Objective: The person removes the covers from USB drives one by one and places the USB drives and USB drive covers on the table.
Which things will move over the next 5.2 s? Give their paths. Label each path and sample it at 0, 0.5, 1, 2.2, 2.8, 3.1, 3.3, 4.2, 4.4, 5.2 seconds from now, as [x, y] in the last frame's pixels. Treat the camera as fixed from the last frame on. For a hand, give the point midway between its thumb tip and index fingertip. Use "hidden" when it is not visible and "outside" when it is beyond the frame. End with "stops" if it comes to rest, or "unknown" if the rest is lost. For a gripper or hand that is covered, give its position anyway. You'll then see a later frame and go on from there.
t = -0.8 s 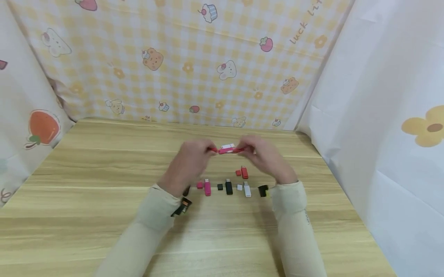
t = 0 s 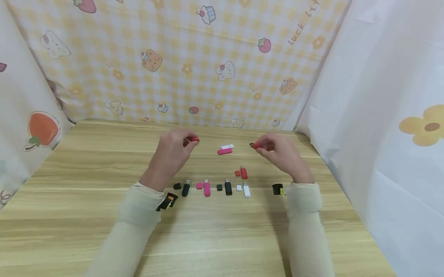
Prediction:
red USB drive: [255, 145] [235, 155] [229, 158] [225, 174] stops
red USB drive cover: [196, 139] [206, 148] [211, 153] [211, 154] [214, 156] [215, 155] [212, 153] [219, 165] [220, 169] [220, 173]
left hand: [195, 142] [207, 152] [212, 156] [211, 158] [214, 160] [215, 159] [214, 157] [217, 166] [217, 169] [217, 173]
right hand: [255, 149] [233, 159] [227, 161] [221, 174] [223, 174] [223, 174] [225, 173] [240, 158] stops

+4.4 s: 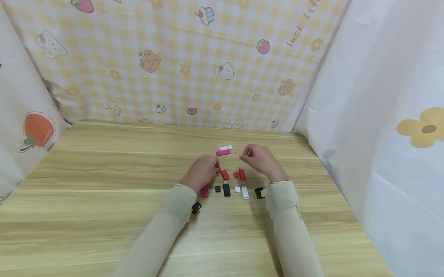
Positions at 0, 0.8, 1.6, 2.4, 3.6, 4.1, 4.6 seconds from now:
left hand: [215, 171] [215, 174] [214, 152] [225, 154] stops

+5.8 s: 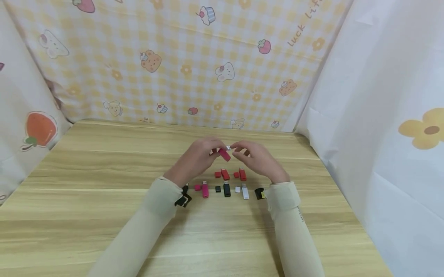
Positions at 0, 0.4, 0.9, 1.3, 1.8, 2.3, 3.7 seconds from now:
pink USB drive: [226, 156] [218, 157] [218, 155] stops
pink USB drive cover: [221, 152] [213, 154] stops
left hand: [222, 154] [216, 156] [215, 156] [211, 158] [210, 158] [208, 157] [207, 156]
right hand: [229, 152] [218, 157] stops

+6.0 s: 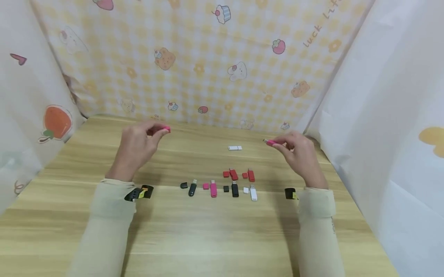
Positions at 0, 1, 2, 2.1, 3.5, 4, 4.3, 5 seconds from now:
pink USB drive: hidden [225, 153] [213, 177] stops
pink USB drive cover: [167, 129] [197, 139] [205, 147] [205, 147] [208, 157] [205, 166] [206, 172] [206, 175]
left hand: [168, 131] [197, 142] [204, 149] [204, 149] [206, 160] [205, 169] [205, 173] [202, 174]

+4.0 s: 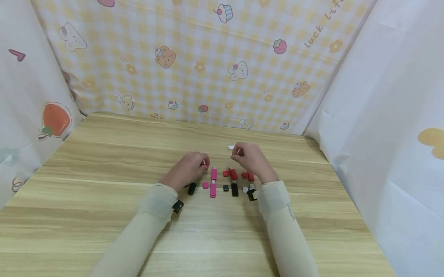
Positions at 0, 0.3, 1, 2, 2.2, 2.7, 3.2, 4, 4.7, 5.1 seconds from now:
white USB drive with cover: [232, 147] [232, 147] [232, 147] [232, 147] [232, 147] [232, 147] [232, 147] [241, 146] [243, 140] [245, 137]
left hand: [205, 168] [205, 172] [202, 174] [201, 165] [204, 161] [213, 150] [223, 143] [235, 146] [238, 145] [238, 139]
right hand: [229, 158] [232, 157] [234, 156] [245, 151] [246, 151] [249, 153] [249, 155] [250, 157] [251, 156] [253, 155]

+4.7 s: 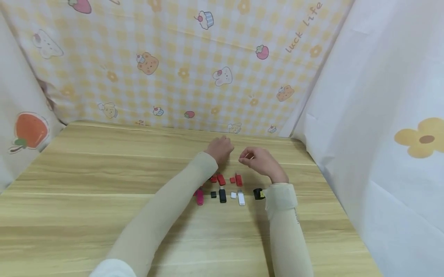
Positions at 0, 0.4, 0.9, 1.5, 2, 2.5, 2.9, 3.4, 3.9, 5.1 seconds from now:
white USB drive with cover: [228, 146] [228, 142] [219, 140] [207, 152] [203, 159] [203, 162] [202, 164] [201, 164] [202, 163] [205, 165]
left hand: [225, 150] [225, 144] [217, 140] [200, 152] [194, 161] [196, 164] [197, 167] [196, 166] [198, 165] [200, 167]
right hand: [238, 161] [240, 160] [238, 157] [226, 158] [205, 160] [202, 165] [201, 167] [199, 168] [203, 167] [207, 168]

